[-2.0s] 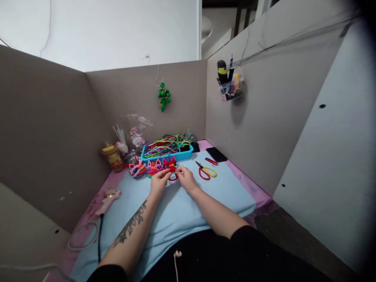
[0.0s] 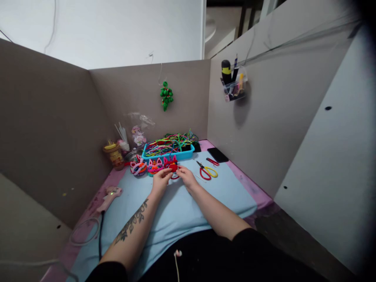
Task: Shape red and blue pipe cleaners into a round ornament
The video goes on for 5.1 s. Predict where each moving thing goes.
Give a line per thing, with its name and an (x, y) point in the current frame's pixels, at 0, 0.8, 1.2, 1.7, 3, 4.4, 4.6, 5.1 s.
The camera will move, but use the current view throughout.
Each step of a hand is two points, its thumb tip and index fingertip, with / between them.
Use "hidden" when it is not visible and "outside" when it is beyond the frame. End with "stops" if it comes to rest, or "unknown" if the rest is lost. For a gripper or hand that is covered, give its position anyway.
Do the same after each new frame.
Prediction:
left hand: (173, 173)/(172, 170) (172, 173)/(171, 169) (175, 173)/(174, 170) (171, 171)/(169, 167) (171, 172)/(167, 168) (173, 173)/(167, 165) (169, 170)/(164, 165) (167, 170)/(165, 169)

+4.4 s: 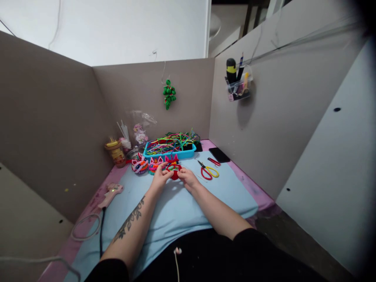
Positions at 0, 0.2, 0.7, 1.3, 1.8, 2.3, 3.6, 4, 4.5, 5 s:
red and blue pipe cleaner ornament: (175, 172) (173, 170) (173, 172) (173, 168) (173, 168) (175, 170) (171, 180) (172, 179) (173, 173) (173, 176)
left hand: (174, 171)/(168, 164) (170, 169)/(165, 163) (168, 168)/(167, 167) (172, 170)/(166, 164) (170, 171)/(166, 167) (167, 168)/(163, 164) (167, 171)/(167, 167) (168, 173)/(168, 167) (167, 168)/(168, 169) (165, 167)/(166, 169)

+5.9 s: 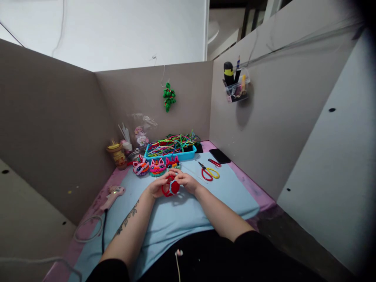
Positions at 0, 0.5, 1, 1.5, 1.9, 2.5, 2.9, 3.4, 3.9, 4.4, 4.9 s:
red and blue pipe cleaner ornament: (172, 187) (172, 182) (173, 179) (177, 172) (173, 172) (173, 175) (176, 184) stops
left hand: (168, 181)/(174, 175) (165, 171)/(171, 171) (168, 170)/(171, 172) (174, 173)/(170, 167) (170, 171)/(166, 168) (170, 173)/(166, 172) (171, 179)/(170, 178) (180, 191)/(181, 175) (181, 191)/(180, 174) (166, 170)/(167, 167) (158, 170)/(159, 169)
right hand: (176, 183)/(176, 184) (177, 178)/(178, 180) (176, 174)/(177, 177) (181, 169)/(180, 172) (182, 169)/(182, 167) (179, 173)/(181, 175) (187, 167)/(185, 168) (186, 168)/(185, 170) (187, 168)/(187, 169) (180, 150)/(177, 150) (169, 143)/(170, 150)

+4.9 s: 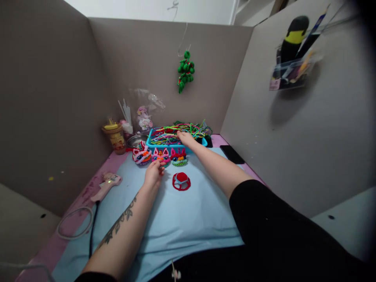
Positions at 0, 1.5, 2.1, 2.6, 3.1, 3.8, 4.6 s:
light blue pipe cleaner: hidden (150, 144) (150, 157) (158, 172) (184, 190) (222, 189) (211, 204)
left hand: (161, 162)/(162, 161) (161, 163)/(161, 161) (154, 158)/(157, 159) (155, 157)/(157, 156) (191, 185)/(192, 185) (181, 182)/(179, 173) (180, 181)/(179, 169)
right hand: (177, 131)/(177, 140) (153, 148)/(153, 150) (153, 160)/(155, 167) (171, 187)/(178, 193) (186, 160)/(181, 159) (217, 155)/(214, 155) (191, 176)/(192, 177)

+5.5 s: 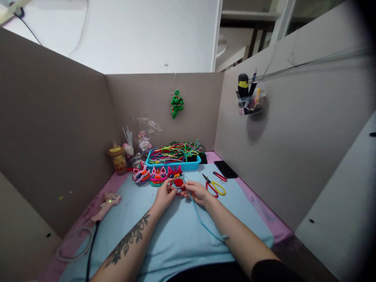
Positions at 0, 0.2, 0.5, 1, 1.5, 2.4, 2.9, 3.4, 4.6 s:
light blue pipe cleaner: (200, 221) (201, 212) (235, 166) (180, 186) (188, 186) (220, 207) stops
right hand: (183, 186)/(183, 187) (196, 173)/(196, 175) (228, 160)/(227, 155) (184, 186)/(180, 187) (188, 185)/(186, 186) (187, 188)/(184, 190) (186, 188)/(184, 190) stops

